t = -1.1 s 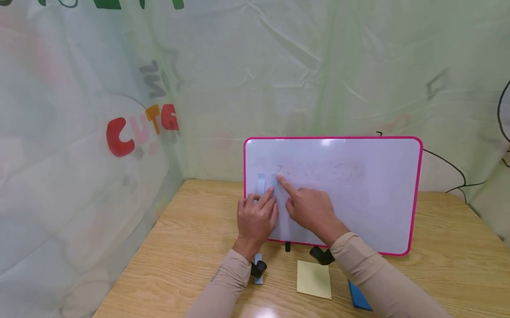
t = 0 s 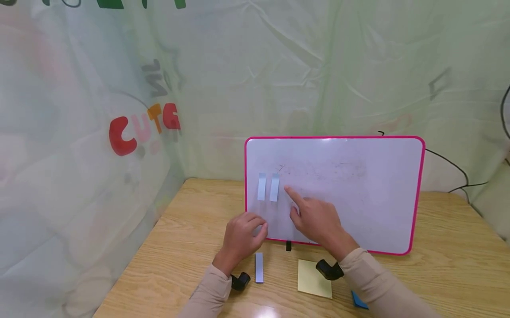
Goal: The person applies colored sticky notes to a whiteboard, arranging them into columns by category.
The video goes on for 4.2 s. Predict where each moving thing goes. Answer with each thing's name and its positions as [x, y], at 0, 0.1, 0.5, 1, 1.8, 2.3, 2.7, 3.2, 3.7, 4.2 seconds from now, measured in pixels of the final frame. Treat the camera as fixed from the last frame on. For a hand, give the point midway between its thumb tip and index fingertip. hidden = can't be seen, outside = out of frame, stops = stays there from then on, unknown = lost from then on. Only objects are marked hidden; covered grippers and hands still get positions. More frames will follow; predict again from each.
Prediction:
light blue sticky strip: [259, 268] [259, 268] [259, 268] [259, 268] [259, 268] [259, 264] [259, 258] stops
left hand: [277, 225] [276, 227] [273, 237] [274, 252] [272, 265] [272, 259] [272, 256] [272, 252] [272, 257] [271, 256]
right hand: [300, 198] [300, 200] [303, 212] [301, 230] [297, 246] [287, 259] [279, 274] stops

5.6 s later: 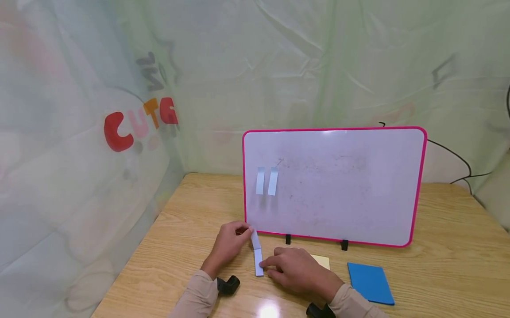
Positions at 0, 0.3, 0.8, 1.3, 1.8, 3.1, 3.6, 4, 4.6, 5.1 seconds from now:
light blue sticky strip: [255, 239] [254, 237] [248, 227] [246, 226] [246, 223] [257, 214] [260, 211] [266, 206] [273, 197] [280, 192]
left hand: [265, 229] [264, 227] [258, 219] [256, 219] [255, 217] [266, 208] [267, 207] [270, 204] [278, 200] [288, 196]
right hand: [276, 269] [276, 269] [276, 269] [276, 270] [276, 270] [276, 263] [292, 235] [303, 211] [310, 200] [313, 191]

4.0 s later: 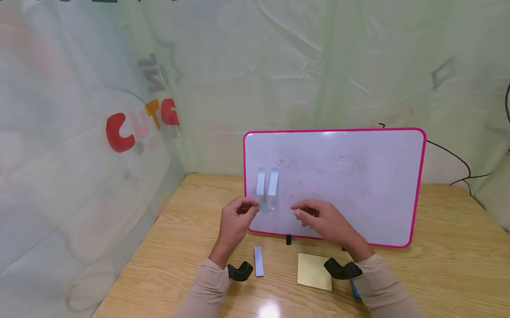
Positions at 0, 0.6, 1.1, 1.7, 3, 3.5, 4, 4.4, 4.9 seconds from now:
light blue sticky strip: [266, 207] [273, 198] [281, 192] [284, 186] [286, 180] stops
left hand: [271, 205] [278, 200] [288, 196] [295, 189] [298, 183] [297, 187] [297, 189] stops
right hand: [304, 211] [310, 200] [313, 191] [309, 184] [302, 179] [300, 179] [300, 180] [302, 180] [304, 182]

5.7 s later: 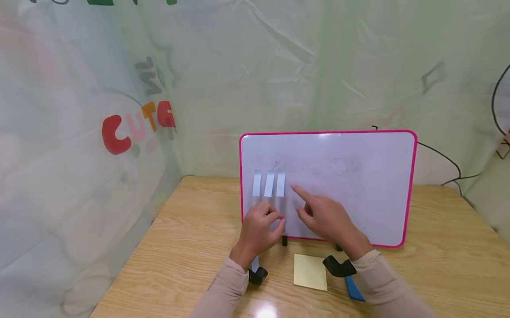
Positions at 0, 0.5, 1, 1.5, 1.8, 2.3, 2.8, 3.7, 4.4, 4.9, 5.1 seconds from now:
yellow sticky note: [310, 272] [310, 272] [310, 272] [310, 272] [310, 272] [310, 272] [310, 270] [315, 263] [310, 256] [306, 251] [306, 252]
left hand: [295, 219] [305, 243] [309, 259] [312, 269] [313, 270] [314, 270] [313, 264] [311, 263] [305, 256] stops
right hand: [306, 199] [314, 216] [322, 227] [328, 239] [331, 245] [335, 247] [336, 249] [335, 252] [336, 255] [325, 268] [323, 271]

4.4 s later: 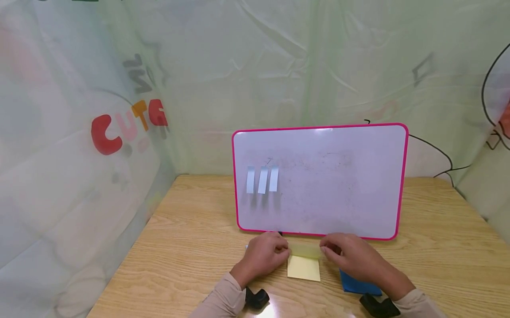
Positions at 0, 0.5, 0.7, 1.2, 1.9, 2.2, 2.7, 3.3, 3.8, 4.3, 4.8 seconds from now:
yellow sticky note: [304, 251] [301, 246] [301, 247] [301, 248] [297, 243] [296, 242] [294, 240] [293, 230] [298, 227] [302, 223] [299, 211]
left hand: [300, 251] [299, 249] [299, 249] [310, 247] [303, 238] [302, 234] [299, 231] [296, 225] [303, 226] [305, 223] [303, 215]
right hand: [330, 249] [319, 263] [318, 266] [318, 267] [315, 267] [316, 268] [314, 274] [312, 275] [312, 275] [312, 276] [320, 253]

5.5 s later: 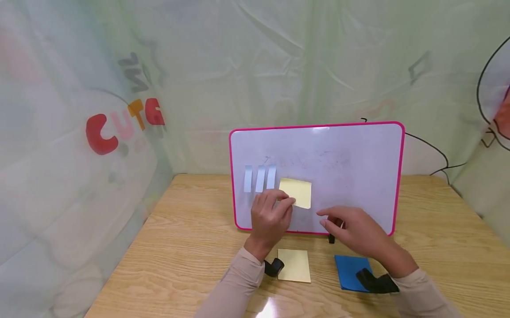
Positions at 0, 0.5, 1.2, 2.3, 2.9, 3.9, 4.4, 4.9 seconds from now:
yellow sticky note: [296, 193] [294, 182] stops
left hand: [302, 199] [304, 189] [307, 183] [305, 186] stops
right hand: [330, 219] [327, 198] [313, 183] [308, 180] [304, 180] [315, 180] [322, 182] [324, 183]

